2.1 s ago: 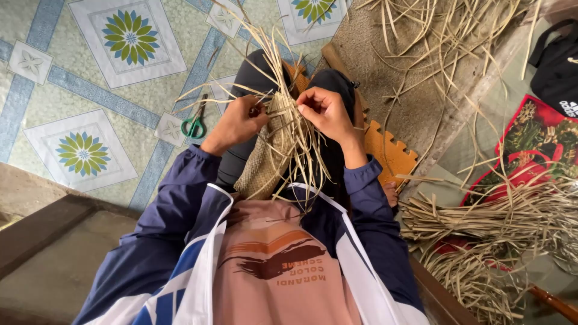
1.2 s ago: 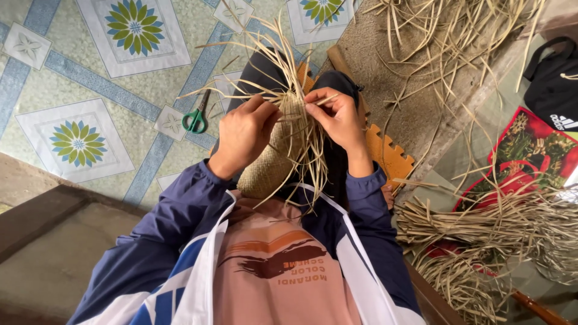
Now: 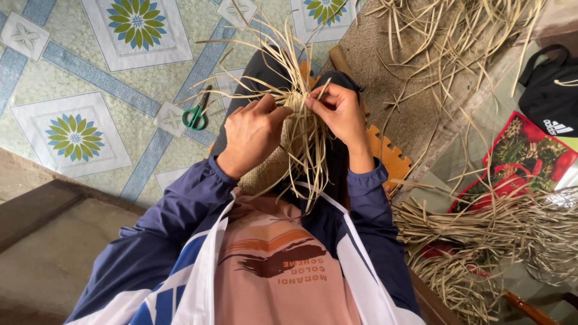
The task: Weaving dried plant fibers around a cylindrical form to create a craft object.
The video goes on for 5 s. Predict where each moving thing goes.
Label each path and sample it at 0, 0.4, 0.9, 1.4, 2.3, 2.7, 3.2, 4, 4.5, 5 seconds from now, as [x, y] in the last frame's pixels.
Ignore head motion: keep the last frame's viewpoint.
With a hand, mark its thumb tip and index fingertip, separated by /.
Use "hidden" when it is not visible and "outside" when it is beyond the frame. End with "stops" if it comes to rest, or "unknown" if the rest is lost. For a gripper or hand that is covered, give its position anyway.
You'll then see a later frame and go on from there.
left hand: [281, 110]/[286, 116] [282, 114]/[288, 117] [282, 116]/[286, 115] [283, 111]/[291, 115] [295, 114]/[298, 109] [296, 115]/[298, 110] [294, 117]/[299, 112] [295, 117]/[303, 113] [296, 117]/[302, 113] [295, 117]/[294, 118]
right hand: [307, 102]/[312, 97] [303, 101]/[305, 96] [311, 112]/[310, 98] [309, 110]/[309, 97] [318, 104]/[315, 91] [319, 103]/[311, 100] [325, 116]/[325, 115] [329, 115]/[329, 114] [327, 116]/[329, 114] [314, 105]/[313, 103]

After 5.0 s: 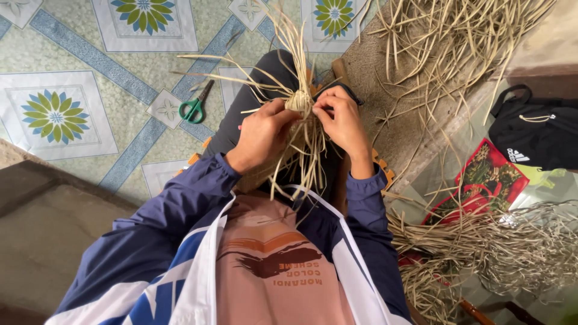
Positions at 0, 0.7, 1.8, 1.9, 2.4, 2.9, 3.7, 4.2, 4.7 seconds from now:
woven straw cylinder with loose fiber ends: [285, 149] [279, 150] [281, 151] [282, 151] [285, 149] [286, 147] [284, 146] [282, 147] [271, 139]
left hand: [297, 120]/[296, 121] [298, 129]/[285, 107] [298, 133]/[298, 113] [302, 133]/[298, 108] [298, 143]/[289, 138] [304, 115]/[295, 117] [295, 116]/[289, 116] [281, 114]/[277, 119] [298, 130]/[298, 107]
right hand: [316, 111]/[315, 108] [302, 100]/[302, 99] [309, 109]/[312, 106] [310, 111]/[314, 105] [311, 108]/[310, 105] [311, 109]/[310, 102] [310, 124]/[311, 116] [307, 117]/[310, 105] [298, 112]/[300, 99]

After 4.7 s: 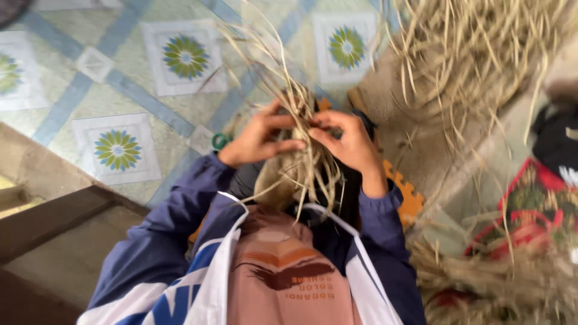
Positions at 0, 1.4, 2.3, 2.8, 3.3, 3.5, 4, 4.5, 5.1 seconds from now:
woven straw cylinder with loose fiber ends: [284, 158] [290, 178] [289, 180] [294, 158] [297, 143] [286, 147] [296, 147] [287, 133] [280, 136]
left hand: [308, 149]/[308, 128] [310, 152]/[309, 124] [311, 163]/[307, 157] [302, 143]/[305, 141] [307, 146]/[306, 140] [293, 115]/[288, 111] [312, 116]/[309, 114] [304, 102]/[294, 72] [301, 103]/[298, 100]
right hand: [310, 133]/[312, 120] [332, 149]/[336, 144] unknown

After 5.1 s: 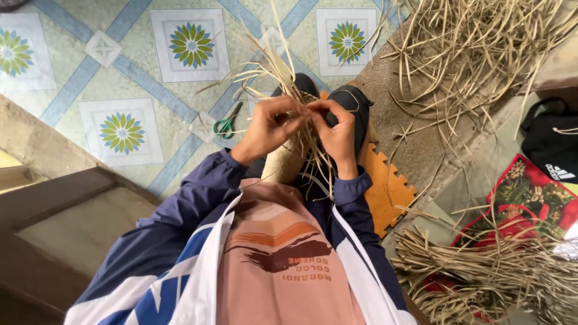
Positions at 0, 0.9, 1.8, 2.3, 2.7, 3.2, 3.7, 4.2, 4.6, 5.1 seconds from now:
woven straw cylinder with loose fiber ends: [287, 149] [294, 143] [298, 142] [292, 144] stops
green-handled scissors: [227, 124] [229, 126] [233, 140] [279, 111] [288, 107] [293, 104] [290, 103] [212, 126] [215, 132] [215, 132]
left hand: [309, 118]/[307, 114] [230, 137]/[221, 131] [241, 148]/[240, 141] [284, 118]/[284, 97] [295, 113]/[292, 94] [297, 115]/[295, 97] [286, 115]/[290, 96] [218, 137]/[209, 132] [240, 107]/[246, 96] [280, 119]/[295, 112]
right hand: [310, 111]/[307, 107] [320, 107]/[317, 103] [302, 100]/[304, 101] [298, 93]/[297, 93] [302, 92]/[302, 86] [305, 91]/[295, 73] [308, 93]/[305, 61] [362, 71]/[380, 59] [321, 94]/[319, 87] [313, 104]/[307, 92]

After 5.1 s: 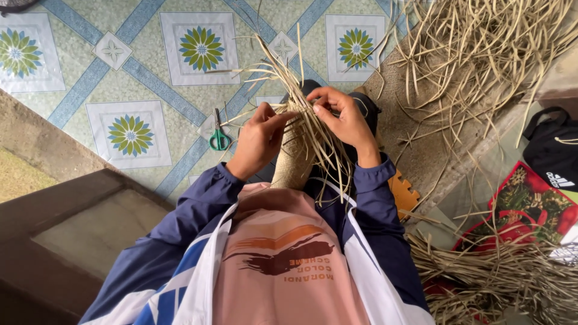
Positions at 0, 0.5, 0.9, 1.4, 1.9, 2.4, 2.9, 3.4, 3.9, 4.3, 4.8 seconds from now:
left hand: [281, 123]/[297, 116] [280, 128]/[301, 120] [281, 127]/[301, 119] [288, 123]/[302, 118] [302, 126]/[308, 124] [310, 127]/[316, 125] [308, 127]/[315, 125] [305, 127]/[315, 124] [302, 127]/[312, 125] [296, 126]/[291, 125] [301, 136]/[295, 119]
right hand: [314, 108]/[309, 96] [315, 114]/[309, 112] [312, 116]/[307, 114] [315, 112]/[311, 110] [310, 118]/[309, 116] [326, 111]/[316, 106] [335, 118]/[338, 109] [335, 117]/[341, 107] [325, 118]/[325, 105] [316, 121]/[320, 110] [312, 120]/[314, 108]

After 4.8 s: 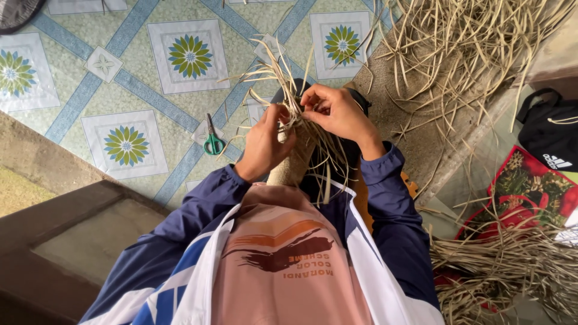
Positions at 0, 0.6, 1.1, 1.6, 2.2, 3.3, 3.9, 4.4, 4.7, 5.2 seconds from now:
left hand: [293, 134]/[286, 116] [301, 131]/[294, 125] [291, 132]/[291, 131] [281, 135]/[282, 134] [281, 130]/[282, 130] [291, 113]/[280, 109] [292, 117]/[291, 118] stops
right hand: [303, 116]/[304, 105] [304, 118]/[307, 106] [303, 126]/[304, 117] [304, 125]/[304, 116] [307, 116]/[307, 107] [308, 107]/[309, 105] [307, 108]/[308, 105] [307, 108]/[307, 105] [307, 109]/[307, 102] [308, 108]/[308, 98]

